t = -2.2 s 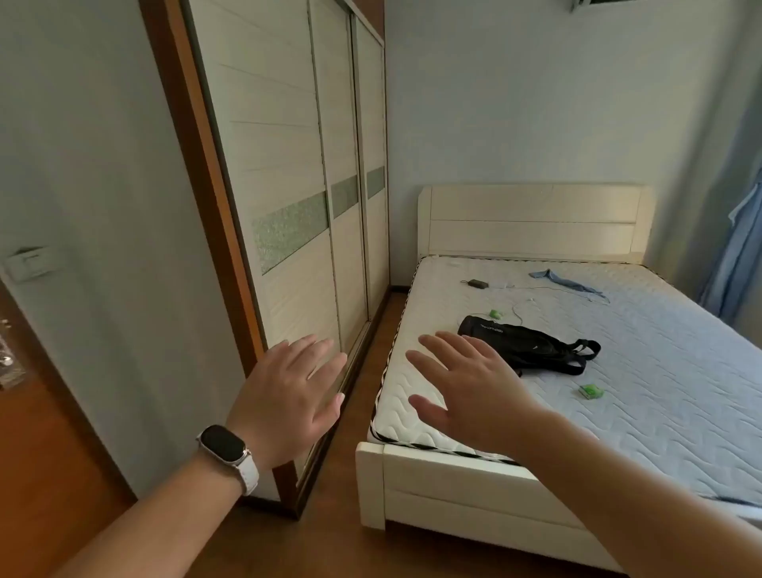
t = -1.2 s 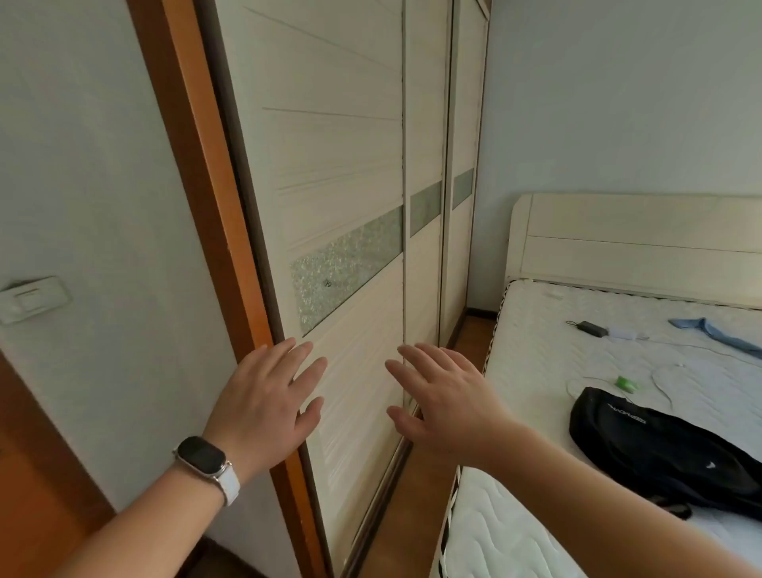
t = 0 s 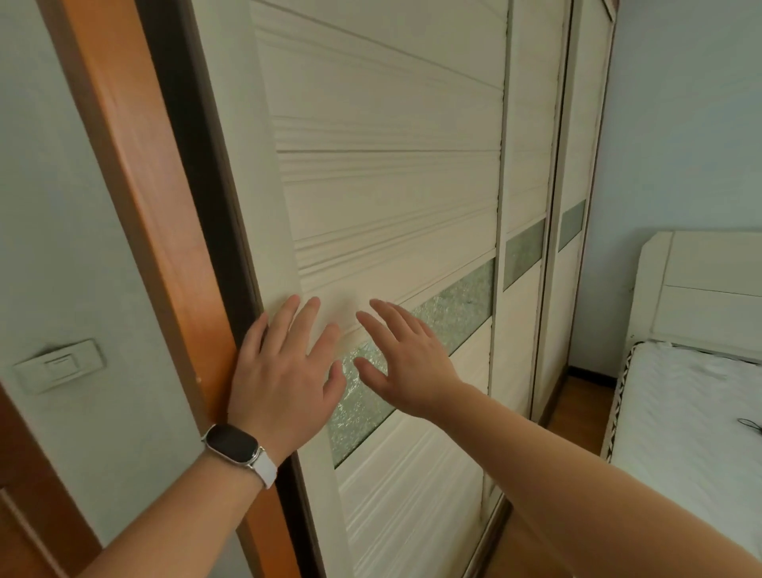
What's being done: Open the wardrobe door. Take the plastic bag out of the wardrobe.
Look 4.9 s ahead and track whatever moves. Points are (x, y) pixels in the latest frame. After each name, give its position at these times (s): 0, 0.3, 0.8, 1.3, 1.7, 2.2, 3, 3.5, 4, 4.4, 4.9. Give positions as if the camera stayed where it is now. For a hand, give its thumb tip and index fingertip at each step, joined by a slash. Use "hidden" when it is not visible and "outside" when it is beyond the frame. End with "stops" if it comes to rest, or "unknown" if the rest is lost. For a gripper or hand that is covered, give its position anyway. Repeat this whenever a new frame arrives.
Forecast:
cream sliding wardrobe door: (387, 256) (383, 269) (383, 274) (414, 263) (446, 243) (476, 231) (487, 225) (511, 216) (519, 213) (520, 218) (507, 247)
left hand: (335, 363)/(325, 329) (337, 361)/(327, 329) (332, 349)/(319, 321) (370, 318)/(363, 300) (408, 302)/(404, 282) (441, 285)/(443, 262) (469, 267)/(469, 251) (489, 257)/(490, 242) (494, 255)/(496, 241) (495, 259)/(500, 245) (441, 326)/(436, 314)
right hand: (356, 359)/(361, 313) (339, 337)/(353, 291) (343, 332)/(358, 286) (382, 309)/(392, 270) (419, 289)/(428, 255) (451, 268)/(457, 240) (474, 256)/(480, 234) (494, 245)/(496, 230) (499, 243)/(500, 229) (500, 247)/(501, 234) (476, 313)/(474, 301)

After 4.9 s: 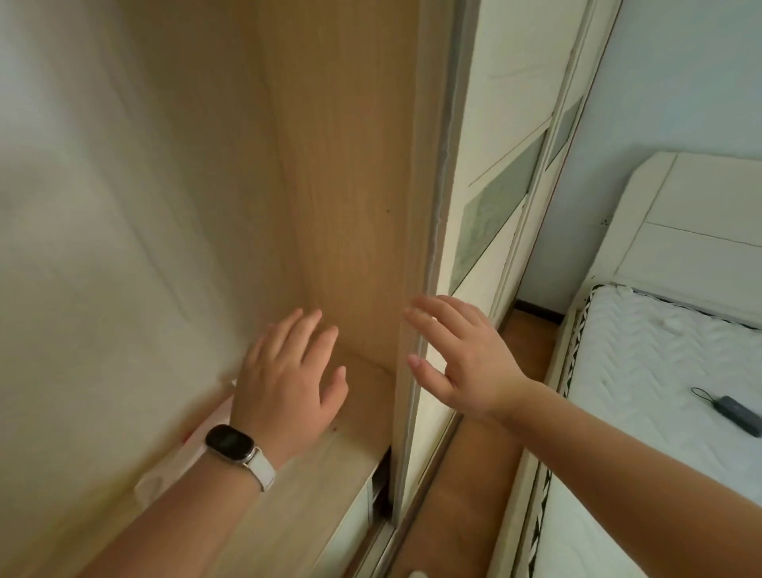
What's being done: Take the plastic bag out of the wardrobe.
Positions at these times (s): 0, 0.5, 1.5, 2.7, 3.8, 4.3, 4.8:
white plastic bag with red print: (190, 453) (190, 453) (190, 453) (170, 445) (182, 447) (161, 438) (59, 364)
left hand: (334, 367)/(327, 334) (183, 515)/(179, 487) (180, 513)/(152, 518) (205, 487)/(195, 502) (212, 532)/(199, 537) (169, 500)/(170, 495) (108, 459)/(115, 462)
right hand: (409, 349)/(408, 311) (255, 464)/(254, 427) (212, 482)/(203, 458) (216, 493)/(219, 485) (217, 506)/(217, 500) (199, 497)/(201, 492) (144, 482)/(149, 465)

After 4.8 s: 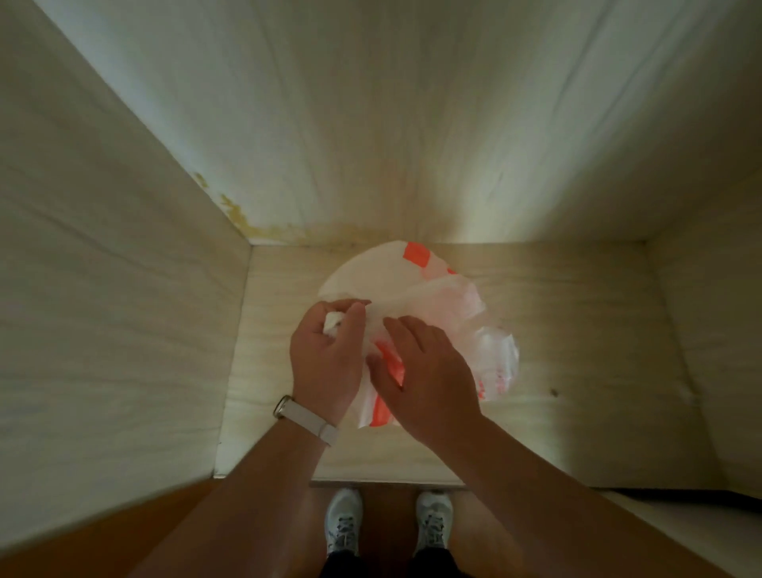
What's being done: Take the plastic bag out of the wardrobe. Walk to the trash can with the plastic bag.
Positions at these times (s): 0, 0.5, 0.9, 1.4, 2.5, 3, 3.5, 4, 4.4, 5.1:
white plastic bag with red print: (417, 322) (249, 471) outside hidden hidden hidden hidden hidden hidden hidden
left hand: (362, 304)/(365, 308) (237, 396)/(197, 402) outside unknown
right hand: (373, 353)/(389, 327) (251, 467)/(270, 365) outside/(107, 471) outside unknown

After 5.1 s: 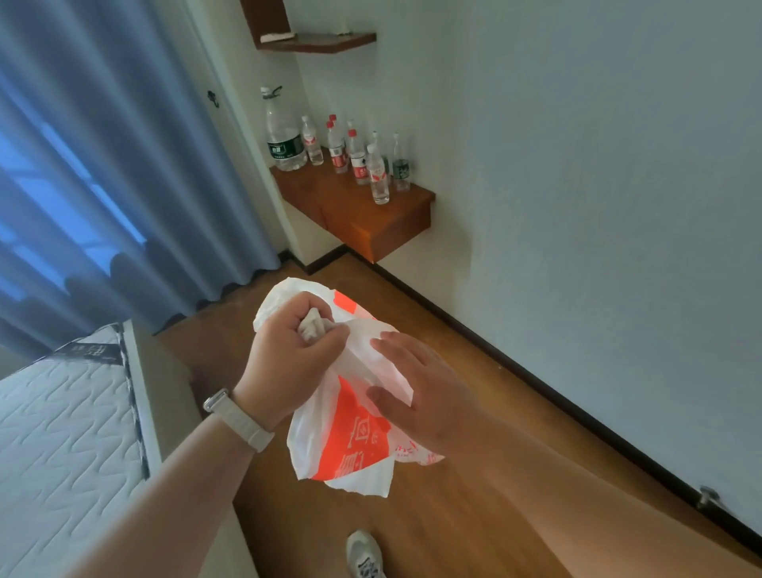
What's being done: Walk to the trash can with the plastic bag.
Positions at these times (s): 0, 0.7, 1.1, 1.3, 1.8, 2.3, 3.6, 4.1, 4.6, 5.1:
white plastic bag with red print: (351, 393) (185, 262) (158, 243) (165, 215) (142, 191) (75, 184) outside outside outside outside
left hand: (343, 319)/(338, 322) (178, 217)/(165, 217) (146, 204)/(137, 206) (152, 187)/(142, 187) (124, 164)/(117, 165) (56, 161)/(50, 164) outside outside outside outside
right hand: (364, 384)/(366, 339) (202, 252)/(207, 230) (167, 234)/(166, 219) (165, 209)/(163, 198) (144, 188)/(141, 180) (84, 184)/(81, 175) outside outside outside outside

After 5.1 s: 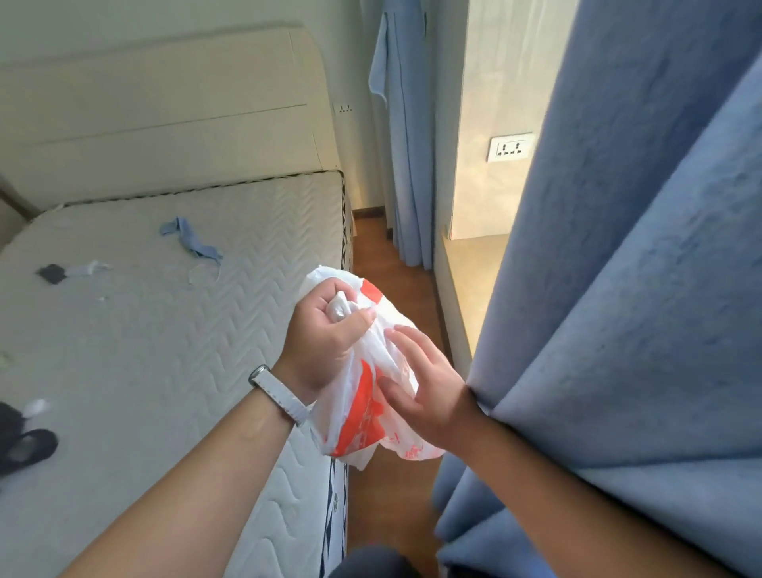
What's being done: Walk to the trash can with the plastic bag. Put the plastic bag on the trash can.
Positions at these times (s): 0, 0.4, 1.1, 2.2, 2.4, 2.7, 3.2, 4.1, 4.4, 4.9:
white plastic bag with red print: (363, 375) (363, 303) (363, 241) (391, 323) (388, 324) (386, 331) (395, 350) (394, 351) (399, 353) (405, 354)
left hand: (370, 305)/(355, 307) (369, 245)/(359, 248) (368, 218)/(360, 218) (395, 313)/(390, 313) (392, 312)/(387, 313) (390, 320)/(385, 321) (398, 348)/(395, 343) (391, 343)/(392, 344) (394, 346)/(386, 330) (384, 354)/(381, 355)
right hand: (380, 374)/(385, 332) (373, 303)/(379, 271) (369, 252)/(378, 244) (392, 333)/(394, 322) (389, 334)/(391, 325) (387, 339)/(387, 330) (404, 355)/(404, 358) (398, 349)/(401, 339) (410, 344)/(411, 344) (429, 340)/(429, 343)

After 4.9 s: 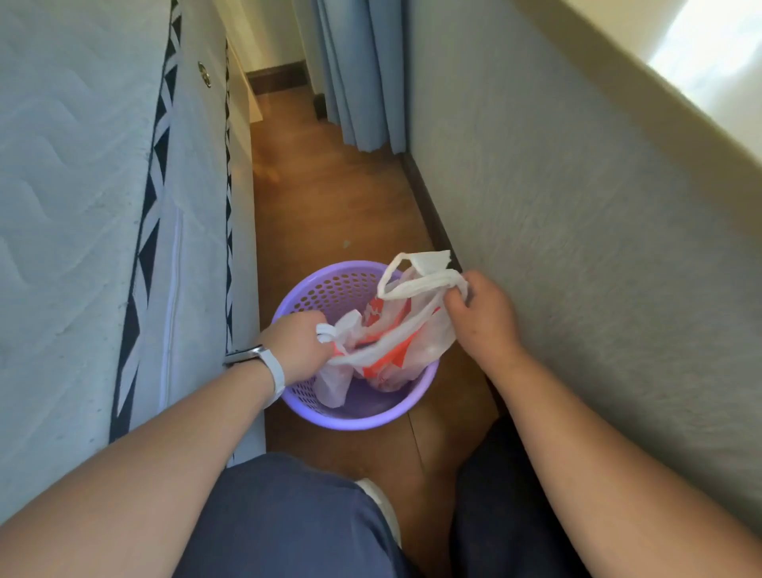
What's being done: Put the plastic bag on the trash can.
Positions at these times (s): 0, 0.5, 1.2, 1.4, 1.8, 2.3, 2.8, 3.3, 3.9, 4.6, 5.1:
white plastic bag with red print: (387, 334) (387, 328) (382, 334) (382, 338) (375, 331) (369, 323) (367, 329) (361, 312) (361, 320) (361, 334) (358, 333)
left hand: (329, 342)/(319, 345) (292, 330)/(283, 318) (309, 313)/(317, 295) (326, 322)/(324, 321) (297, 279)/(296, 289) (301, 273)/(289, 263) (347, 329)/(355, 315) (329, 310)/(315, 263) (305, 305)/(303, 296) (328, 361)/(321, 356) (330, 419)/(328, 389)
right hand: (450, 286)/(450, 294) (471, 300)/(471, 304) (407, 301)/(400, 282) (414, 295)/(412, 282) (426, 278)/(428, 283) (435, 271)/(438, 277) (385, 313)/(385, 316) (379, 303)/(378, 255) (396, 290)/(399, 280) (418, 357)/(419, 344) (412, 393)/(421, 377)

